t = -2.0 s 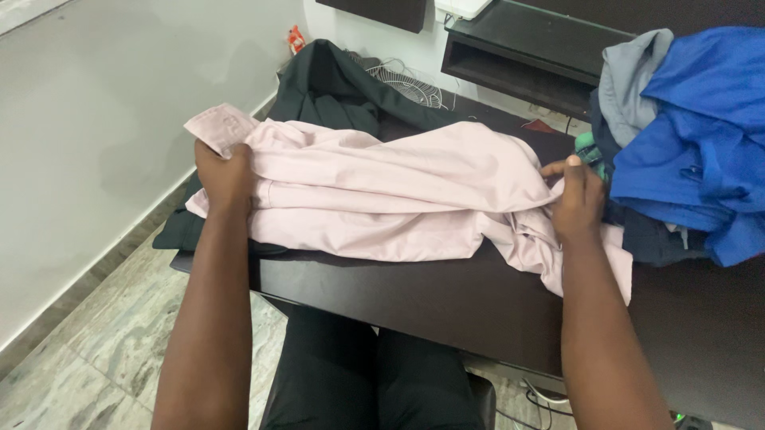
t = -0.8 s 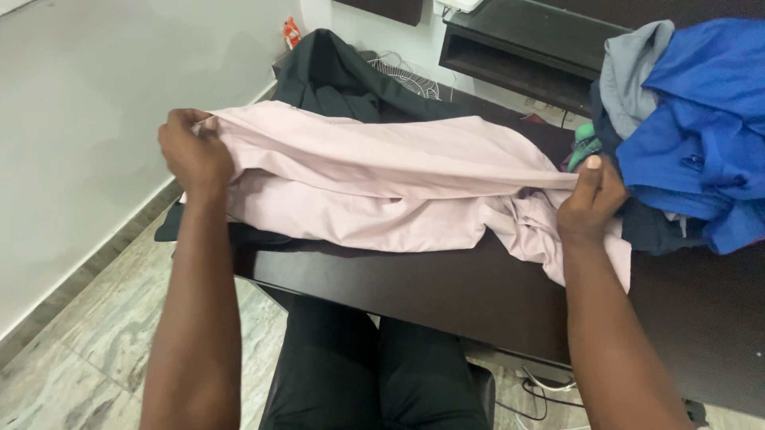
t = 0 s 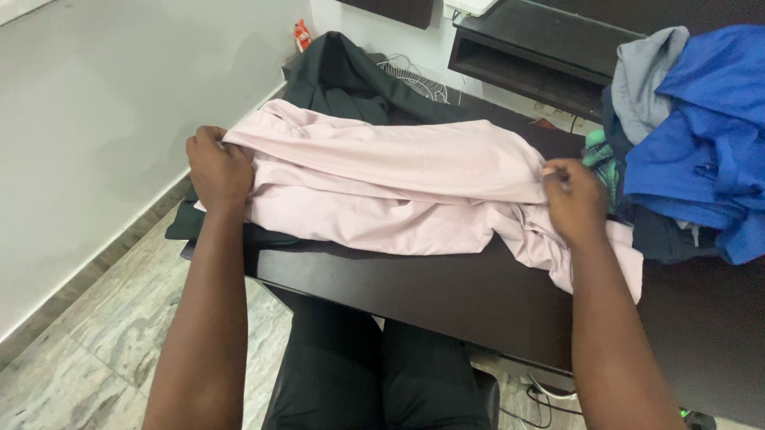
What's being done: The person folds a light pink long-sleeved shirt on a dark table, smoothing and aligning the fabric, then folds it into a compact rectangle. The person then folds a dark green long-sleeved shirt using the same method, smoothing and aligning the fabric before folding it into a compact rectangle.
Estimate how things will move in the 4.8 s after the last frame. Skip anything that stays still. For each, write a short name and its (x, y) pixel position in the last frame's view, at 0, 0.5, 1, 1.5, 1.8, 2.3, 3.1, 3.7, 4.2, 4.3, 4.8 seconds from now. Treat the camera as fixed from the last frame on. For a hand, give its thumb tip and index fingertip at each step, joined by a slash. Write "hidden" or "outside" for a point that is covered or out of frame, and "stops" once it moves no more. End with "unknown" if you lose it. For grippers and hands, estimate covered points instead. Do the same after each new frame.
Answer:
light pink long-sleeved shirt: (406, 185) (403, 191) (432, 194) (442, 193) (443, 195) (440, 195) (443, 192) (452, 197) (464, 208) (461, 209) (468, 207)
left hand: (227, 145)/(221, 137) (231, 140)/(228, 127) (284, 150)/(277, 139) (292, 157)/(284, 148) (297, 153)/(288, 151) (239, 139)/(247, 150) (283, 143)/(257, 132) (330, 138)/(305, 112) (414, 167)/(405, 172) (377, 158)/(392, 140) (384, 139)/(371, 123)
right hand: (547, 174)/(549, 169) (540, 200)/(552, 181) (557, 196)/(572, 176) (453, 192)/(456, 161) (452, 192)/(456, 167) (459, 182)/(465, 170) (458, 185)/(466, 170) (457, 186)/(465, 171) (456, 185)/(464, 170) (458, 185)/(465, 170) (463, 180)/(468, 167)

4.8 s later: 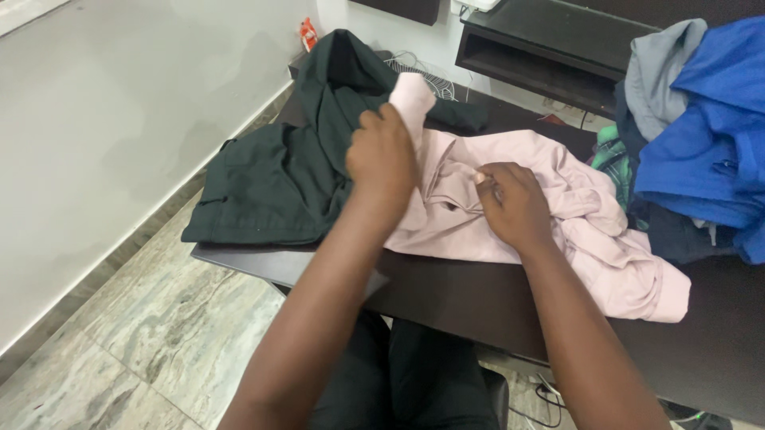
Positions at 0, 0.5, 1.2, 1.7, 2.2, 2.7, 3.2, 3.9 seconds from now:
light pink long-sleeved shirt: (484, 209) (519, 208) (524, 209) (470, 190) (483, 191) (483, 198) (468, 204) (466, 210)
left hand: (398, 140)/(385, 123) (446, 168)/(453, 144) (442, 189)/(421, 145) (377, 145)/(360, 123) (459, 202)/(450, 163) (449, 195)/(452, 178) (441, 177)/(446, 161) (470, 128)/(471, 113)
right hand: (479, 181)/(483, 168) (472, 191)/(473, 159) (457, 205)/(457, 172) (480, 186)/(495, 176) (472, 215)/(473, 201) (472, 210)/(464, 165) (468, 196)/(473, 173) (461, 208)/(479, 215)

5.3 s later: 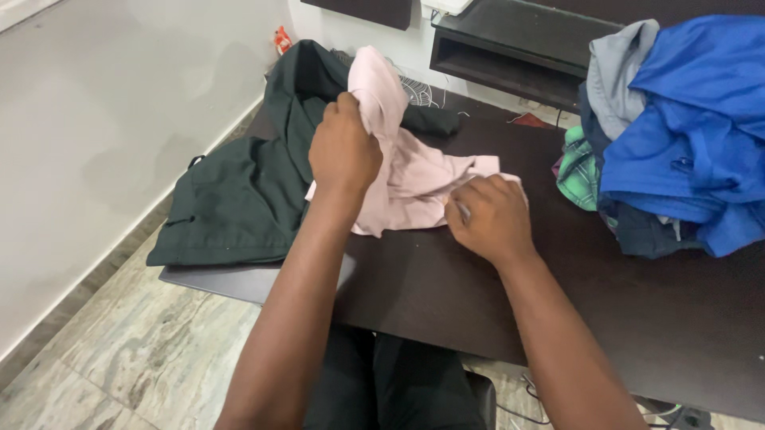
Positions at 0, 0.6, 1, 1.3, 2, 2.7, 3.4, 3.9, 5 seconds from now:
light pink long-sleeved shirt: (400, 167) (444, 183) (439, 176) (447, 175) (469, 161) (521, 155) (544, 150) (551, 152) (546, 164)
left hand: (366, 136)/(353, 111) (460, 143)/(461, 130) (422, 152)/(387, 140) (438, 160)/(400, 137) (457, 167)/(426, 134) (493, 207)/(469, 150) (495, 230)/(498, 178) (473, 217)/(479, 191) (392, 171)/(373, 162)
right hand: (452, 203)/(458, 197) (475, 176)/(486, 158) (469, 181)/(468, 160) (478, 167)/(507, 149) (482, 178)/(503, 151) (541, 169)/(575, 135) (555, 160)/(562, 140) (502, 179)/(518, 143) (424, 209)/(427, 198)

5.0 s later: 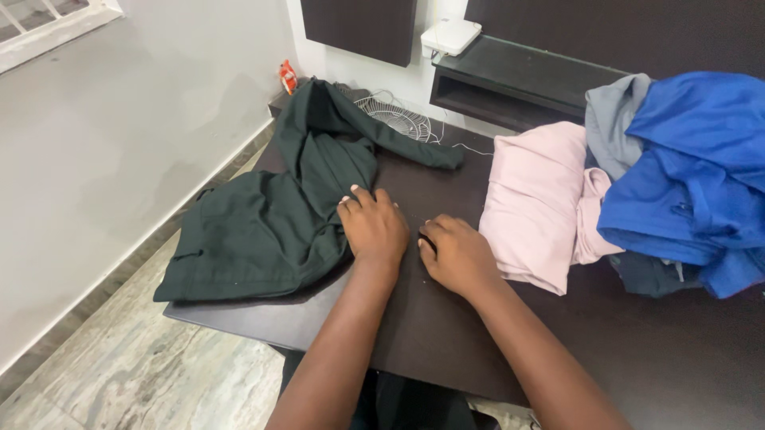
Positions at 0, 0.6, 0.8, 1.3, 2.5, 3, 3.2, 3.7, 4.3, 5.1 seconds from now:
dark green garment: (293, 203) (294, 203) (293, 203) (304, 207) (348, 224) (367, 237) (370, 237) (369, 240) (378, 241) (374, 248)
left hand: (391, 205)/(373, 196) (362, 199)/(359, 188) (364, 196)/(341, 179) (370, 181)/(359, 191) (400, 194)/(373, 182) (396, 206)/(370, 210) (397, 205)/(368, 204) (385, 194)/(340, 159) (374, 187)/(358, 190) (376, 199)/(337, 185)
right hand: (422, 243)/(426, 232) (409, 229)/(420, 229) (408, 229)/(420, 230) (406, 227)/(418, 227) (432, 225)/(419, 205) (439, 217)/(430, 205) (433, 214)/(436, 199) (427, 212)/(429, 194) (420, 214)/(427, 192) (414, 216)/(421, 192)

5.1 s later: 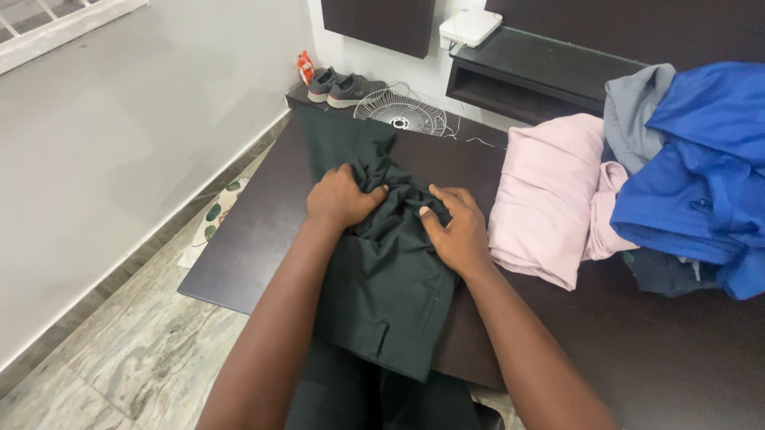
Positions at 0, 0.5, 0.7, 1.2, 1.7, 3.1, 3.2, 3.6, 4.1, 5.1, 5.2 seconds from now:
dark green garment: (382, 239) (385, 244) (385, 242) (385, 225) (372, 208) (386, 190) (385, 189) (389, 197) (389, 199) (402, 207) (401, 207)
left hand: (386, 190)/(348, 175) (391, 199)/(359, 178) (387, 200)/(356, 169) (375, 174)/(335, 180) (354, 158)/(313, 159) (350, 168)/(308, 143) (350, 170)/(314, 137) (387, 209)/(403, 195) (339, 182)/(337, 165) (356, 192)/(355, 179) (356, 191)/(354, 177)
right hand: (424, 208)/(431, 184) (425, 209)/(432, 184) (427, 211)/(433, 187) (420, 215)/(425, 184) (408, 313)/(385, 248) (460, 212)/(451, 173) (452, 207)/(436, 176) (424, 238)/(409, 211) (452, 206)/(454, 183) (470, 198)/(465, 187) (439, 222)/(438, 208)

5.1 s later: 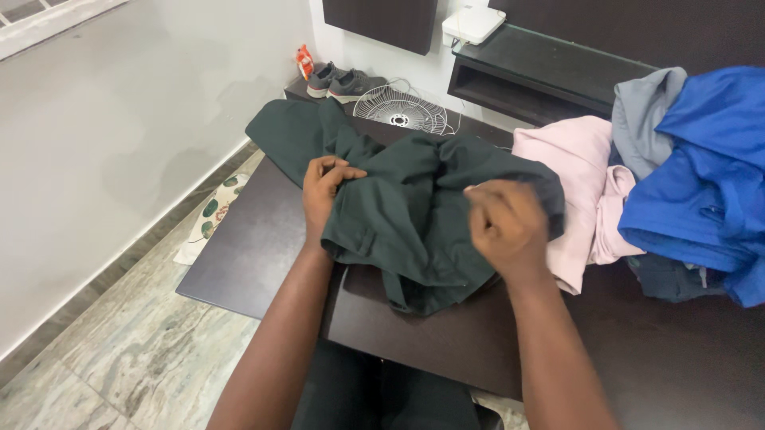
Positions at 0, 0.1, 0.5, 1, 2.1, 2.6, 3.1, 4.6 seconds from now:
dark green garment: (406, 203) (406, 203) (411, 198) (434, 197) (437, 204) (434, 204) (433, 207) (475, 198)
left hand: (361, 187)/(360, 175) (361, 186)/(360, 173) (374, 186)/(368, 172) (406, 228)/(401, 207) (405, 213)/(404, 200) (423, 225)/(405, 160) (382, 190)/(387, 179) (276, 151)/(278, 143)
right hand: (476, 196)/(472, 184) (444, 220)/(444, 205) (436, 247)/(436, 240) (514, 179)/(517, 182) (495, 187)/(494, 188) (474, 228)/(484, 192) (495, 222)/(484, 204) (595, 203)/(591, 196)

